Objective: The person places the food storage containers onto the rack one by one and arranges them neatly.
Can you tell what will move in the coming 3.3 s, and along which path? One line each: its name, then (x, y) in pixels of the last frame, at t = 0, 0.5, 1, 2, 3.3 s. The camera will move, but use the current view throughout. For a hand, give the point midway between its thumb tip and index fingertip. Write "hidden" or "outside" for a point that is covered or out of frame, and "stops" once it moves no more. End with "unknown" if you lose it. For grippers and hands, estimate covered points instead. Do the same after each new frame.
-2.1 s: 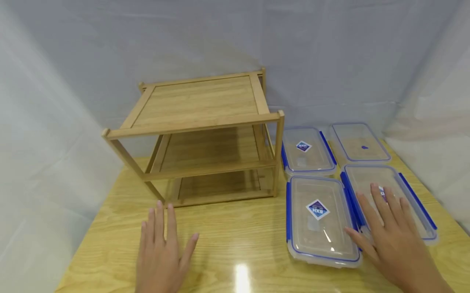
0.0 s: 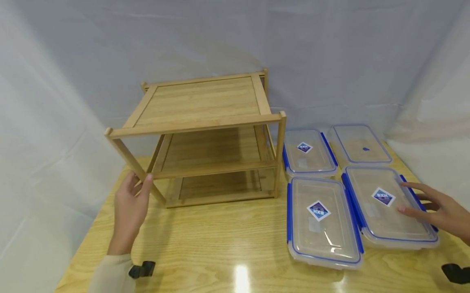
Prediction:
large clear food container with blue clips: (389, 207) (388, 206) (387, 206) (404, 201) (362, 102)
right hand: (389, 191) (386, 189) (390, 188) (414, 187) (385, 94)

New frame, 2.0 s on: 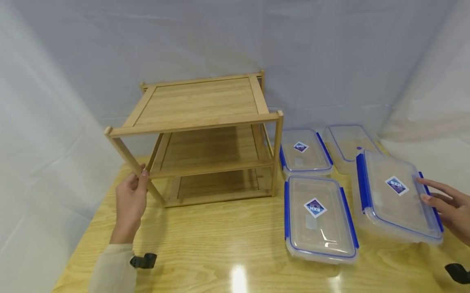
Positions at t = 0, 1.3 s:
large clear food container with blue clips: (397, 197) (356, 101)
right hand: (406, 184) (377, 94)

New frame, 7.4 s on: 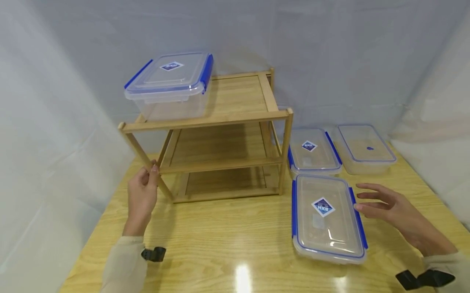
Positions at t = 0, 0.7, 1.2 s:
right hand: (348, 193) (338, 199) (336, 199)

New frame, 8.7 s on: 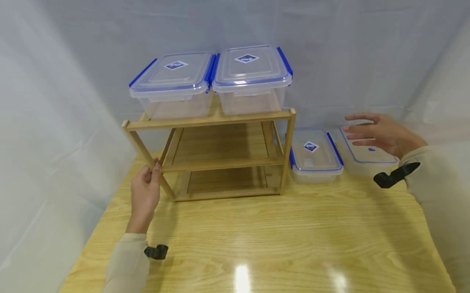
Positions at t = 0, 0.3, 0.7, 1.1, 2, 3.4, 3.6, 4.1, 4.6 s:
shallow clear food container with blue clips: (314, 155) (314, 155) (314, 155) (314, 155) (312, 155) (325, 152) (331, 154) (341, 165) (346, 180)

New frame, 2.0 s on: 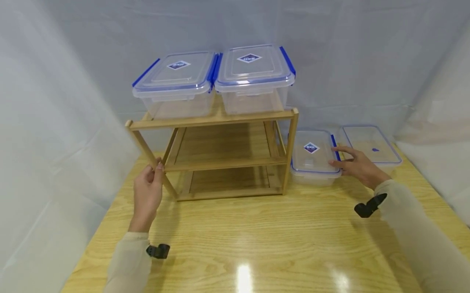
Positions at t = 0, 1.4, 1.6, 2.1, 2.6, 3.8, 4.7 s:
shallow clear food container with blue clips: (314, 155) (328, 152) (334, 154) (344, 165) (349, 180) (333, 208) (263, 202)
right hand: (321, 155) (340, 156) (348, 159) (361, 173) (369, 189) (361, 214) (293, 197)

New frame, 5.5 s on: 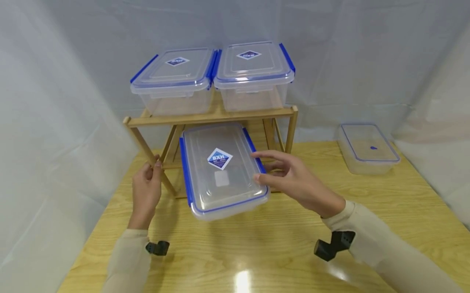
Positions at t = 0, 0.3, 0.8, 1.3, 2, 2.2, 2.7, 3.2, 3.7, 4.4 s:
shallow clear food container with blue clips: (222, 170) (217, 161) (208, 155) (206, 148) (198, 143) (195, 140) (191, 137) stops
right hand: (247, 166) (240, 157) (230, 147) (225, 140) (212, 143) (210, 141) (206, 137) (205, 136) (223, 156) (327, 153)

